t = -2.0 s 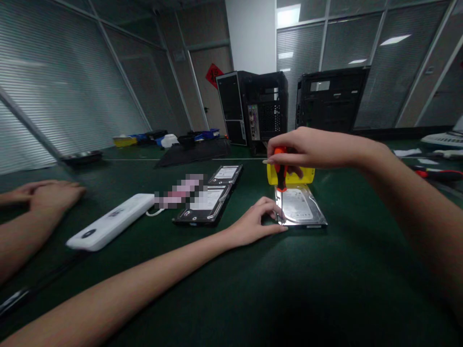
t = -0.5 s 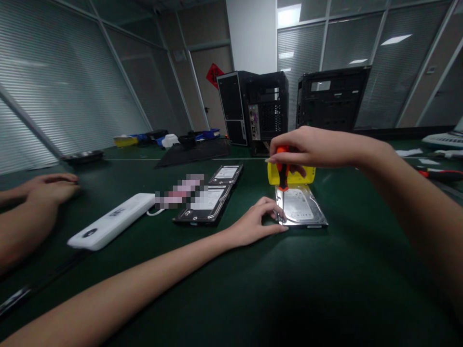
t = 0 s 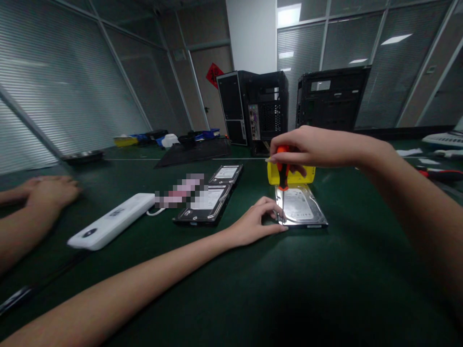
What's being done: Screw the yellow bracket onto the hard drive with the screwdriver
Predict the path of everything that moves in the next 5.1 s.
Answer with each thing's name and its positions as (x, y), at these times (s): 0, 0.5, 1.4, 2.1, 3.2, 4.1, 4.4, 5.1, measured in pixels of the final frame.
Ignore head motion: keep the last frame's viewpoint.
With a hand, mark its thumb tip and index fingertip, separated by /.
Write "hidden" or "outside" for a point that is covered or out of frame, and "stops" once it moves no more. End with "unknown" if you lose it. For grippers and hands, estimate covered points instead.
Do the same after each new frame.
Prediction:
left hand: (287, 230)/(286, 220) (287, 230)/(286, 220) (287, 230)/(286, 219) (286, 230)/(286, 219) (287, 219)/(285, 219) (288, 224)/(287, 219) stops

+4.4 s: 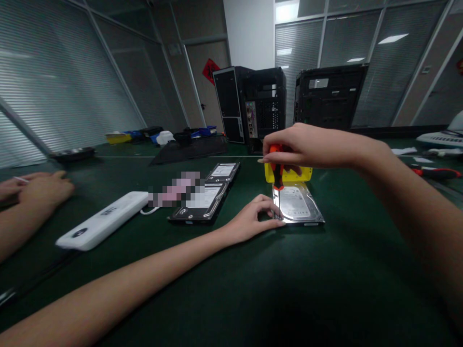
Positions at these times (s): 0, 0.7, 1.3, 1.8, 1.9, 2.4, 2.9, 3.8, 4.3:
orange and black screwdriver: (278, 179) (278, 177) (318, 151) (351, 156) (356, 159) (352, 162) (351, 163) (349, 163) (323, 157)
left hand: (284, 225)/(283, 219) (283, 225)/(283, 220) (282, 216)/(282, 217) (283, 209)/(285, 210) (284, 196)/(284, 197) (285, 162)/(287, 165) (285, 171)/(286, 171) (288, 172)/(287, 172) (277, 209)/(281, 208)
right hand: (264, 165)/(270, 166) (265, 163)/(270, 166) (316, 131)/(312, 135) (346, 134)/(338, 143) (350, 135)/(344, 146) (346, 144)/(350, 150) (342, 144)/(348, 151) (340, 145)/(341, 152) (331, 133)/(312, 137)

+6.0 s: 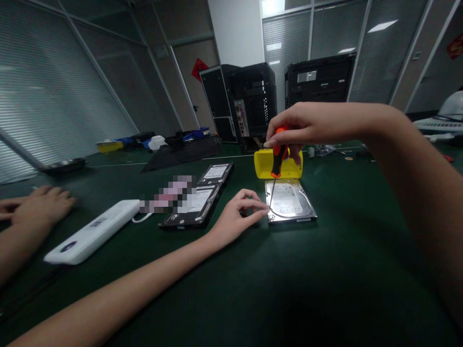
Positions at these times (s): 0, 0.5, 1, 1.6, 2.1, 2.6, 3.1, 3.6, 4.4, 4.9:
orange and black screwdriver: (276, 168) (274, 173) (272, 176) (275, 175) (272, 176) (275, 177) (274, 176) (275, 177) (268, 180) (267, 181)
left hand: (266, 213)/(270, 210) (270, 218)/(272, 215) (272, 218)/(272, 217) (269, 223)/(271, 214) (270, 223)/(269, 215) (270, 223)/(270, 215) (271, 222)/(271, 213) (271, 223)/(270, 215) stops
right hand: (271, 148)/(271, 152) (266, 155)/(264, 158) (262, 160)/(262, 162) (267, 161)/(268, 163) (265, 159)/(264, 162) (267, 160)/(267, 162) (267, 159)/(267, 162) (268, 161)/(267, 163) (258, 165)/(256, 162) (262, 165)/(256, 167)

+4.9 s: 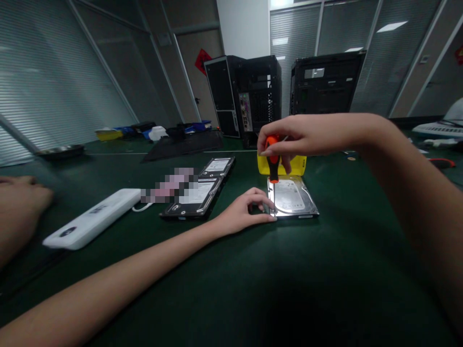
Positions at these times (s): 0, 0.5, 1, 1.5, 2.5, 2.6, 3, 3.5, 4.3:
right hand: (270, 157)/(263, 160) (259, 160)/(264, 161) (265, 151)/(257, 154) (259, 139)/(257, 159) (260, 154)/(261, 159) (259, 156)/(261, 159) (251, 145)/(268, 161) (268, 143)/(264, 153) (258, 151)/(263, 156)

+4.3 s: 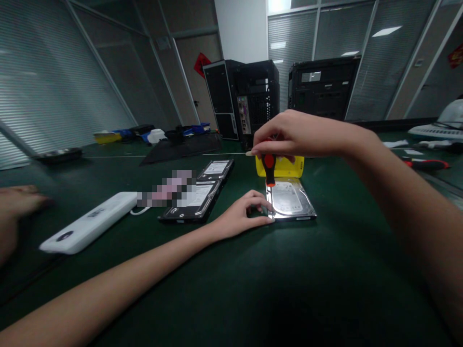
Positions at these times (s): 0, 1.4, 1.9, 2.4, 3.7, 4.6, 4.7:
right hand: (255, 156)/(260, 160) (251, 152)/(264, 165) (261, 156)/(263, 163) (259, 155)/(263, 162) (255, 151)/(260, 155) (254, 159)/(250, 160) (253, 161)/(254, 162)

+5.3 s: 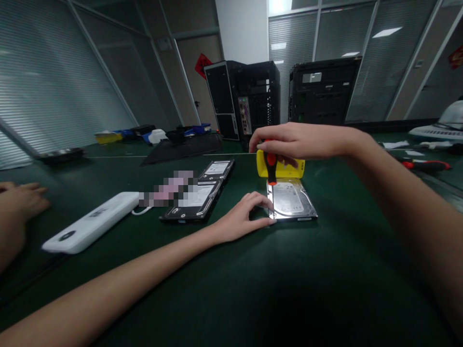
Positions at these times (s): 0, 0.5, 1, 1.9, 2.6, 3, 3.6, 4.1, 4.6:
orange and black screwdriver: (272, 176) (272, 176) (279, 175) (282, 177) (275, 175) (273, 175) stops
right hand: (263, 151)/(254, 155) (257, 157)/(258, 163) (271, 149)/(263, 158) (271, 154)/(277, 164) (255, 150)/(265, 162) (265, 156)/(259, 157) (257, 157)/(261, 165) (254, 166)/(266, 169) (248, 161)/(260, 162)

